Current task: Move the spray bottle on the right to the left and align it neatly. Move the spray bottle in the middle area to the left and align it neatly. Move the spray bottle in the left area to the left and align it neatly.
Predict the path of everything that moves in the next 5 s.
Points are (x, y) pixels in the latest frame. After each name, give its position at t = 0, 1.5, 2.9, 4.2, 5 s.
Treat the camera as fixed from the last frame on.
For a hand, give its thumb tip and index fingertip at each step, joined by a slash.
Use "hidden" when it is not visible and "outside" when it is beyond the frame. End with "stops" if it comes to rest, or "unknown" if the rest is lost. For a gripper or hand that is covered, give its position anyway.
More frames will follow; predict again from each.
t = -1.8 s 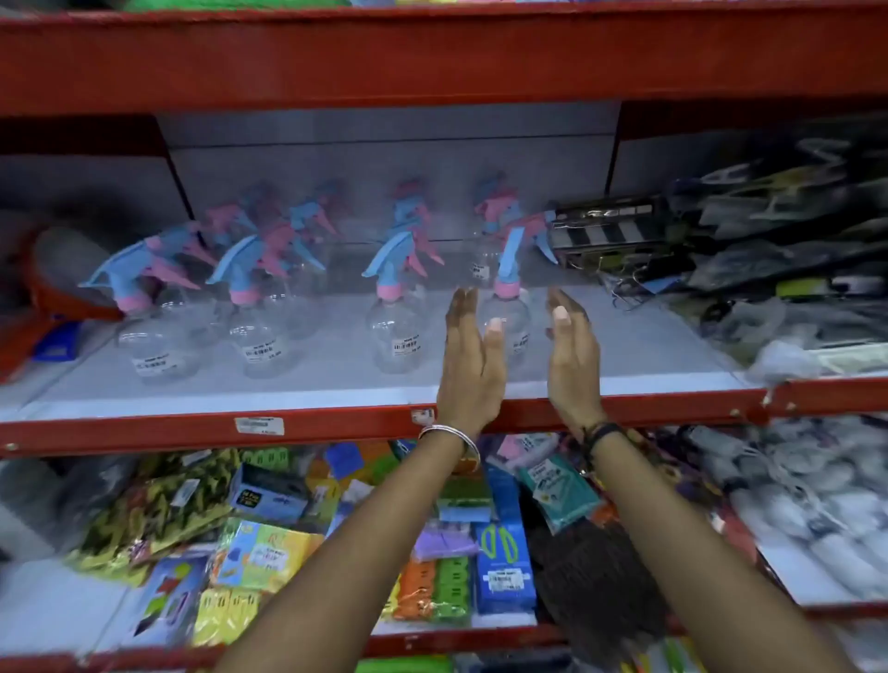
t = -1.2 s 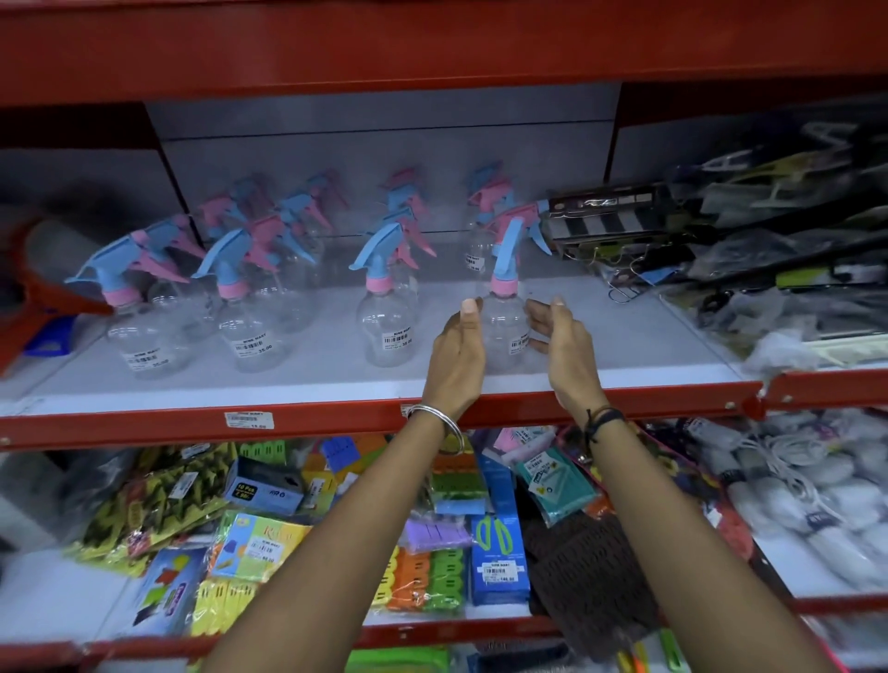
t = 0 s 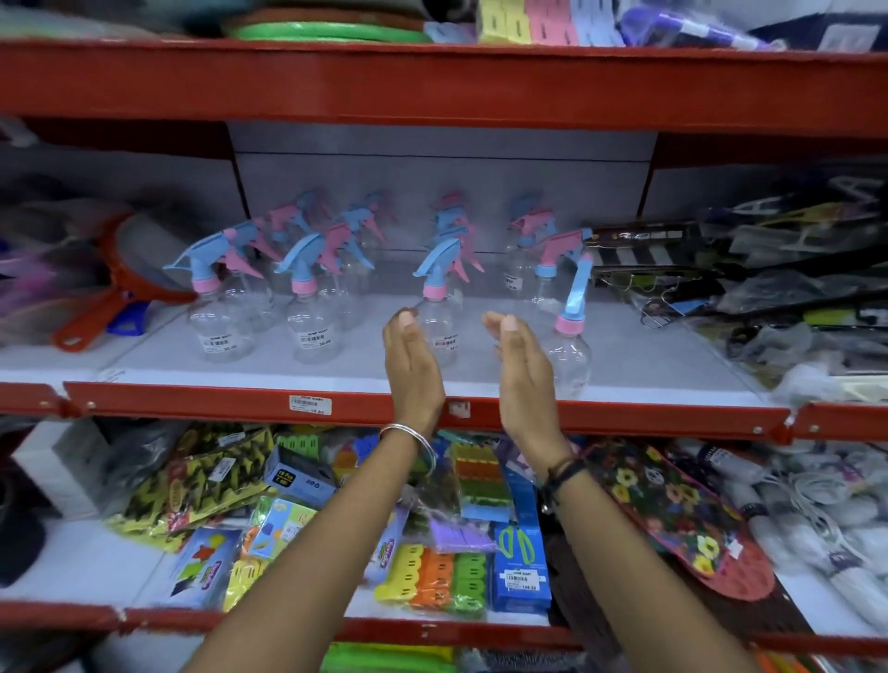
clear spray bottle with blue and pink trigger: (311, 311) (311, 311) (303, 339) stops
clear spray bottle with blue and pink trigger: (215, 311) (215, 311) (215, 311) (193, 320) (173, 334)
left hand: (405, 316)/(427, 309) (343, 320)/(379, 323) (224, 303)/(280, 323) (74, 280)/(180, 308) (69, 331)/(136, 328)
right hand: (504, 322)/(479, 318) (479, 333)/(469, 320) (337, 303)/(316, 331) (195, 306)/(194, 319) (163, 316)/(184, 328)

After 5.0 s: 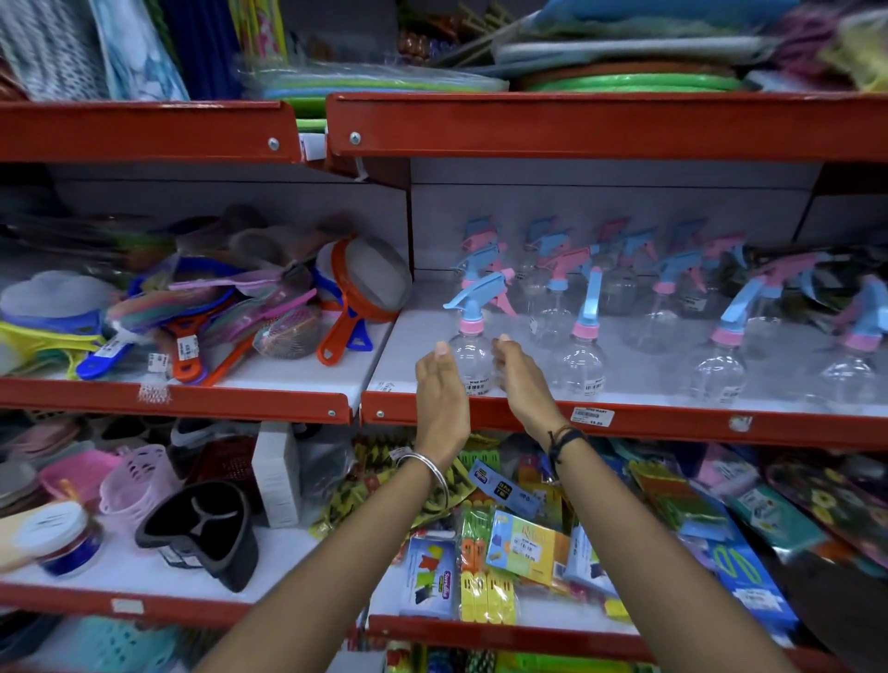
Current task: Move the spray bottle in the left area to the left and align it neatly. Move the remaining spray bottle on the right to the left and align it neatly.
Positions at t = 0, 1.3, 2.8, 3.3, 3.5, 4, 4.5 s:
left hand: (440, 344)/(459, 342) (554, 366)/(562, 352) (577, 355)/(566, 346) (714, 380)/(700, 364) (737, 380)/(720, 368) (757, 351)/(699, 349) (820, 391)/(798, 374)
right hand: (500, 331)/(480, 342) (649, 337)/(619, 334) (660, 345)/(618, 359) (798, 348)/(755, 352) (805, 344)/(730, 351) (803, 351)/(755, 367) outside/(885, 369)

